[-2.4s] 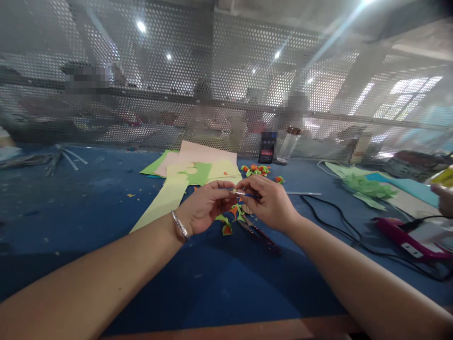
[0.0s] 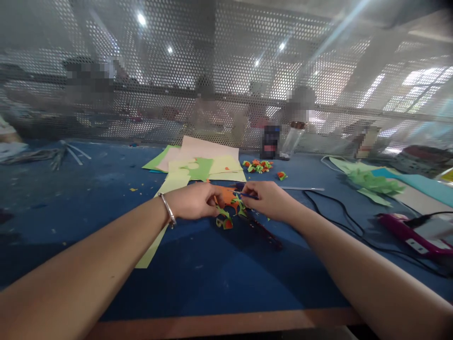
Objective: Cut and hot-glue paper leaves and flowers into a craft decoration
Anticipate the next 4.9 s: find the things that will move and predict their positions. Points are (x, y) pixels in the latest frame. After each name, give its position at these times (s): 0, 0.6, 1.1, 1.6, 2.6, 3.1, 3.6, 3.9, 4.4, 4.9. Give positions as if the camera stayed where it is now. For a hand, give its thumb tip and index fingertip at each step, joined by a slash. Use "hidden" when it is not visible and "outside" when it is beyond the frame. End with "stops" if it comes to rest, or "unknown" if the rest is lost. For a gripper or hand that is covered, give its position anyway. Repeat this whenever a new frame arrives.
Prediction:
small green and orange paper flower: (227, 224) (237, 202) (233, 187) (231, 183) (233, 183) (233, 185) (236, 186) (237, 185) (238, 186) (232, 186)
left hand: (219, 213)/(224, 209) (232, 203)/(238, 207) (234, 188)/(231, 185) (231, 182)/(230, 164) (231, 185)/(232, 164) (229, 184)/(232, 163) (234, 188)/(234, 164) (234, 187)/(233, 165) (236, 188)/(232, 165) (230, 189)/(231, 170)
right hand: (244, 199)/(244, 199) (244, 200)/(245, 204) (239, 190)/(239, 194) (236, 187)/(238, 190) (237, 187)/(238, 190) (238, 186)/(237, 189) (244, 191)/(240, 190) (244, 190)/(240, 190) (243, 191)/(239, 189) (239, 192)/(236, 191)

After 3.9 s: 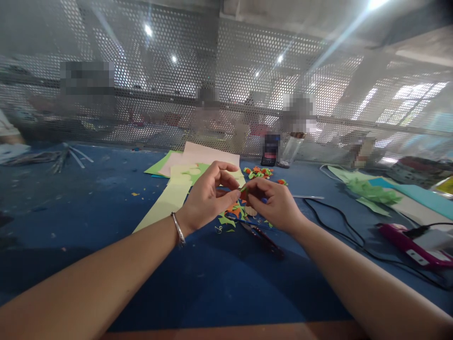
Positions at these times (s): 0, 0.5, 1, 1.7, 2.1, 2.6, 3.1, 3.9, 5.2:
small green and orange paper flower: (243, 193) (244, 194) (238, 194) (235, 199) (233, 206) (239, 203) (242, 192) (241, 192) (239, 198)
left hand: (240, 194)/(238, 173) (240, 196)/(237, 172) (234, 196)/(236, 178) (235, 193)/(230, 191) (235, 199)/(230, 197) (233, 187)/(230, 186) (230, 190)/(237, 189) (230, 192)/(237, 190) (234, 199)/(234, 200)
right hand: (248, 197)/(244, 197) (247, 198)/(244, 197) (244, 200)/(240, 198) (243, 205)/(237, 199) (241, 212)/(233, 206) (243, 209)/(236, 201) (246, 200)/(241, 192) (245, 200)/(242, 193) (245, 203)/(238, 197)

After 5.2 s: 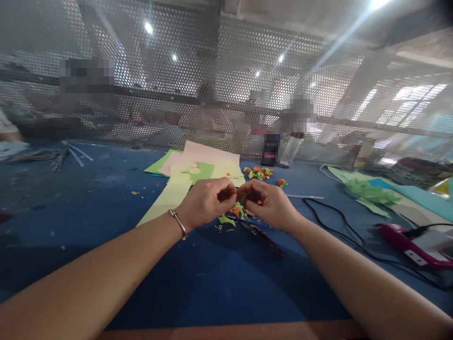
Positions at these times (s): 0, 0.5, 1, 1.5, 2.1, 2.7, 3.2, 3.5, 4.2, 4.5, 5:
blue hot glue gun: hidden hidden hidden hidden hidden hidden (239, 188) (239, 188) (255, 193) (264, 176) (285, 147)
small green and orange paper flower: (239, 197) (238, 196) (237, 197) (239, 196) (238, 194) (236, 194) (229, 188) (225, 185) (216, 178) stops
left hand: (234, 199)/(234, 199) (235, 199)/(235, 200) (233, 201)/(236, 202) (233, 199)/(230, 197) (234, 201)/(233, 201) (233, 200)/(231, 202) (229, 202)/(230, 203) (228, 206)/(228, 206) (212, 180)/(212, 179) (211, 178)/(210, 177) (213, 178)/(208, 174)
right hand: (245, 203)/(238, 197) (245, 204)/(239, 198) (243, 203)/(237, 197) (241, 203)/(236, 196) (244, 200)/(237, 196) (243, 199)/(238, 198) (240, 200)/(234, 202) (237, 205)/(236, 210) (263, 206)/(272, 204) (265, 185)/(270, 189) (293, 155)/(284, 160)

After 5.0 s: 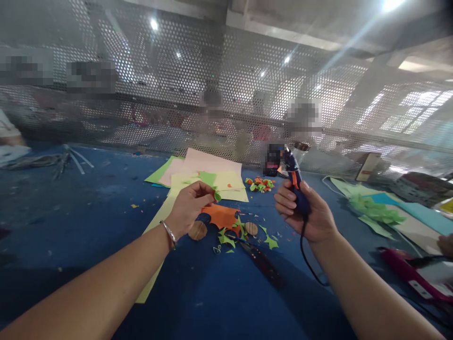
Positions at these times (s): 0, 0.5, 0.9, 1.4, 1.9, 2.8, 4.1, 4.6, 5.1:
blue hot glue gun: (293, 175) (293, 179) (267, 199) (268, 199) (267, 201) (265, 201) (259, 212) stops
small green and orange paper flower: (217, 196) (226, 199) (222, 197) stops
left hand: (217, 198)/(212, 194) (225, 207)/(221, 200) (221, 202)/(217, 197) (221, 203)/(218, 198) stops
right hand: (301, 184)/(291, 186) (288, 193)/(289, 197) (261, 217)/(267, 220) (260, 216)/(262, 222) (260, 216)/(257, 220) (258, 217)/(259, 220) (228, 250)/(229, 248) (223, 253)/(223, 252) (221, 250)/(218, 246)

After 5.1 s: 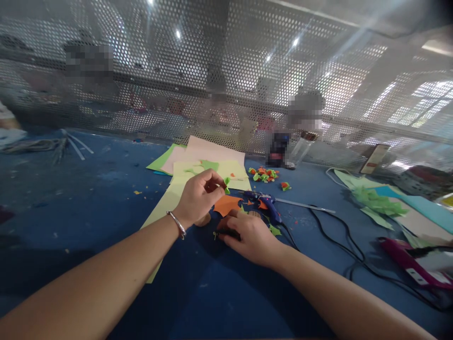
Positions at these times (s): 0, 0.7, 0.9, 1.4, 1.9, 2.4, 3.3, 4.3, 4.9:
small green and orange paper flower: (226, 184) (228, 186) (231, 188) (239, 194) (240, 195) stops
left hand: (222, 190)/(223, 188) (225, 192)/(224, 189) (228, 194)/(226, 191) (233, 200)/(232, 199) (237, 202)/(234, 201) (239, 203)/(235, 202) stops
right hand: (224, 237)/(220, 233) (231, 231)/(227, 232) (244, 210)/(243, 211) (253, 201)/(250, 203) (252, 201)/(250, 202) (250, 201)/(249, 202) (249, 203)/(246, 204) stops

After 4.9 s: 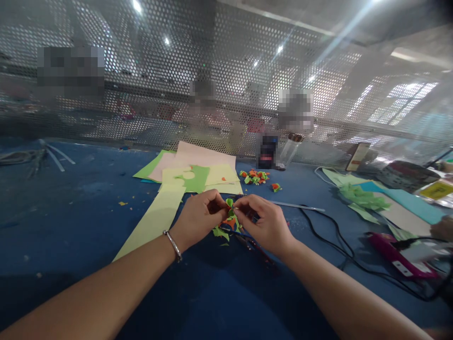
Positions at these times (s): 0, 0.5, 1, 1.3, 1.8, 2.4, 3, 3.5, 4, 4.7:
blue hot glue gun: (241, 204) (241, 204) (241, 204) (241, 204) (241, 204) (244, 208) (239, 200) (253, 201) stops
small green and orange paper flower: (230, 205) (228, 202) (228, 204) (238, 195) (270, 186) stops
small orange paper offcut: hidden hidden hidden hidden hidden hidden hidden (226, 250) (234, 243) (221, 265)
left hand: (229, 211)/(226, 212) (227, 208)/(222, 208) (228, 207)/(221, 206) (228, 208)/(223, 206) (222, 204)/(221, 205) (218, 200)/(217, 200) (234, 206)/(230, 210) (224, 246)/(212, 257) (234, 249)/(234, 243) (208, 208)/(210, 199)
right hand: (238, 211)/(235, 212) (240, 209)/(238, 204) (236, 210)/(235, 212) (248, 198)/(248, 202) (275, 187)/(275, 191) (257, 213)/(269, 217) (252, 211)/(261, 214) (260, 209)/(271, 213) (261, 210)/(271, 215) (248, 223)/(252, 224)

